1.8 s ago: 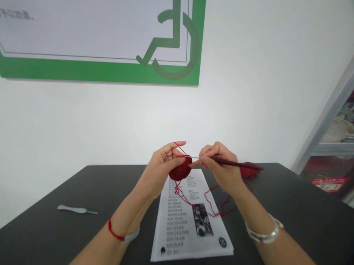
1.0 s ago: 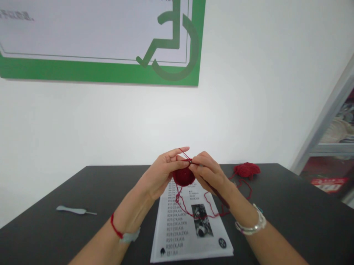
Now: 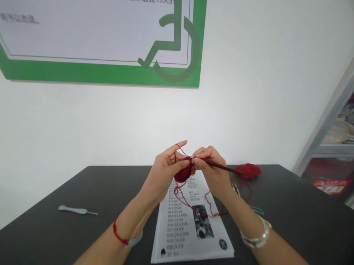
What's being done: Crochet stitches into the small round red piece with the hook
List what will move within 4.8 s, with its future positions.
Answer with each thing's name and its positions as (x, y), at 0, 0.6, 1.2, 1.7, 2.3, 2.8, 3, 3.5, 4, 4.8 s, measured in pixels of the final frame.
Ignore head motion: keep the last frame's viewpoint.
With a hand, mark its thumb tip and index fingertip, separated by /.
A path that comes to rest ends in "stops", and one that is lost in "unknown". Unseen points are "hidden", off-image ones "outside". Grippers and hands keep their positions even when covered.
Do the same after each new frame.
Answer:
small round red crochet piece: (183, 170) (176, 171) (181, 172) (182, 171) (182, 168) (183, 165) (183, 171) (181, 165) (178, 161) (181, 172)
crochet hook with dark red handle: (213, 163) (221, 165) (216, 157) (215, 157) (227, 171) (218, 178) (210, 176) (212, 179) (221, 180) (216, 165)
left hand: (193, 161)/(188, 142) (185, 161)/(187, 145) (189, 164)/(190, 150) (190, 159)/(188, 147) (188, 157)/(186, 145) (187, 158)/(186, 146) (191, 159)/(188, 146) (187, 156)/(182, 139) (182, 157)/(186, 142) (189, 161)/(188, 145)
right hand: (194, 161)/(198, 163) (199, 163)/(204, 163) (202, 159)/(208, 161) (202, 156)/(207, 159) (198, 162)/(203, 165) (195, 164)/(197, 168) (192, 165)/(193, 169) (192, 166)/(192, 171) (198, 168)/(201, 174) (195, 163)/(199, 163)

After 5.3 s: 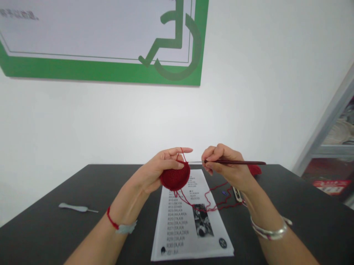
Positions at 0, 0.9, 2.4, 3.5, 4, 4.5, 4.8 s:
small round red crochet piece: (175, 175) (183, 170) (183, 172) (185, 167) (181, 171) (176, 175) (174, 179)
crochet hook with dark red handle: (228, 162) (215, 155) (206, 189) (213, 156) (216, 163) (228, 164) (230, 162)
left hand: (187, 166)/(193, 152) (192, 160)/(190, 146) (193, 159)/(190, 145) (190, 158)/(187, 138) (190, 160)/(189, 144) (187, 167)/(192, 151) (186, 173)/(194, 159)
right hand: (207, 166)/(212, 165) (203, 154)/(208, 157) (192, 168)/(188, 175) (199, 156)/(205, 159) (195, 162)/(199, 162) (203, 166)/(210, 166) (207, 169)/(214, 167)

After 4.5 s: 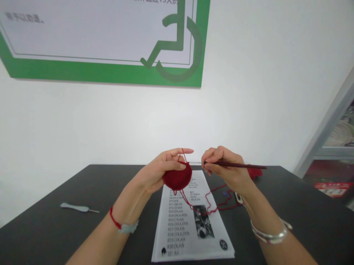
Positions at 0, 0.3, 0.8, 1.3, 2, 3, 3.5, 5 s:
small round red crochet piece: (178, 176) (176, 180) (185, 170) (183, 169) (185, 167) (183, 164) (185, 168) (177, 179)
crochet hook with dark red handle: (229, 165) (230, 163) (217, 156) (227, 162) (212, 181) (224, 171) (215, 158) (227, 159)
left hand: (188, 167)/(193, 152) (187, 174)/(195, 160) (195, 162)/(193, 148) (192, 160)/(190, 147) (193, 159)/(188, 146) (186, 158)/(188, 141) (195, 159)/(189, 140) (189, 173)/(195, 158)
right hand: (204, 167)/(211, 167) (208, 170)/(215, 168) (203, 154)/(207, 158) (203, 161)/(210, 162) (195, 166)/(194, 171) (200, 164)/(203, 169) (198, 157)/(202, 160) (208, 165)/(215, 165)

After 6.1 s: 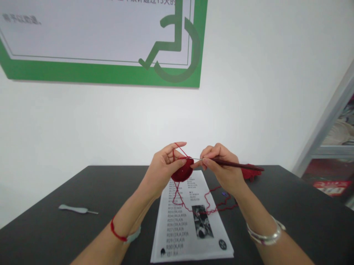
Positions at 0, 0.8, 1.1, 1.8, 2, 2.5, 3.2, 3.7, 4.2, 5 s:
crochet hook with dark red handle: (227, 163) (201, 188) (213, 184) (214, 158) (203, 191) (221, 164) (215, 155) (217, 159) (226, 171) (200, 186)
left hand: (190, 160)/(187, 146) (190, 160)/(187, 146) (184, 157)/(185, 143) (191, 160)/(187, 140) (194, 161)/(189, 143) (186, 162)/(188, 147) (191, 164)/(190, 149) (190, 160)/(187, 146) stops
right hand: (202, 160)/(209, 162) (191, 169)/(186, 178) (194, 169)/(194, 177) (197, 158)/(203, 161) (191, 169)/(192, 171) (199, 163)/(205, 164) (203, 157)/(208, 159) (202, 158)/(208, 160) (198, 163)/(204, 166) (191, 168)/(186, 176)

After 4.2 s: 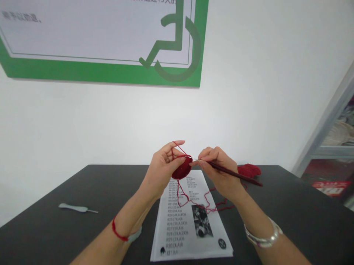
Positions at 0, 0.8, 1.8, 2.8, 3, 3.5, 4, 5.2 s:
small round red crochet piece: (182, 168) (182, 170) (184, 168) (176, 174) (174, 177) (183, 168) (184, 171) (185, 175)
crochet hook with dark red handle: (227, 171) (201, 186) (213, 159) (227, 164) (231, 164) (214, 157) (222, 157) (209, 186)
left hand: (189, 158)/(185, 144) (192, 158)/(185, 142) (193, 160)/(188, 139) (187, 165)/(190, 148) (185, 170)/(192, 153) (192, 160)/(189, 146) (192, 160)/(187, 144) (193, 162)/(190, 147)
right hand: (199, 162)/(204, 166) (192, 167)/(186, 175) (197, 158)/(202, 161) (203, 166)/(210, 165) (206, 169)/(213, 167) (199, 154)/(203, 157) (205, 157)/(211, 159) (192, 170)/(188, 178)

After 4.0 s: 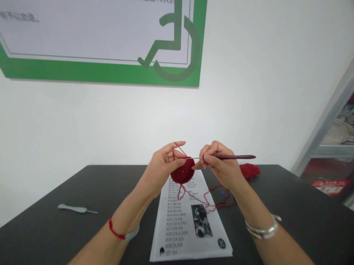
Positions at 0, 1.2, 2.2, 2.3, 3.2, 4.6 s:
small round red crochet piece: (183, 171) (183, 174) (179, 162) (183, 166) (175, 172) (183, 170)
crochet hook with dark red handle: (221, 157) (207, 186) (220, 160) (210, 155) (220, 164) (215, 155)
left hand: (190, 160)/(186, 144) (192, 161)/(188, 146) (182, 156)/(182, 138) (187, 158)/(184, 138) (184, 161)/(186, 145) (190, 159)/(187, 144)
right hand: (203, 157)/(210, 159) (191, 169)/(186, 177) (198, 159)/(204, 163) (196, 156)/(202, 160) (198, 164)/(202, 164) (202, 153)/(207, 157)

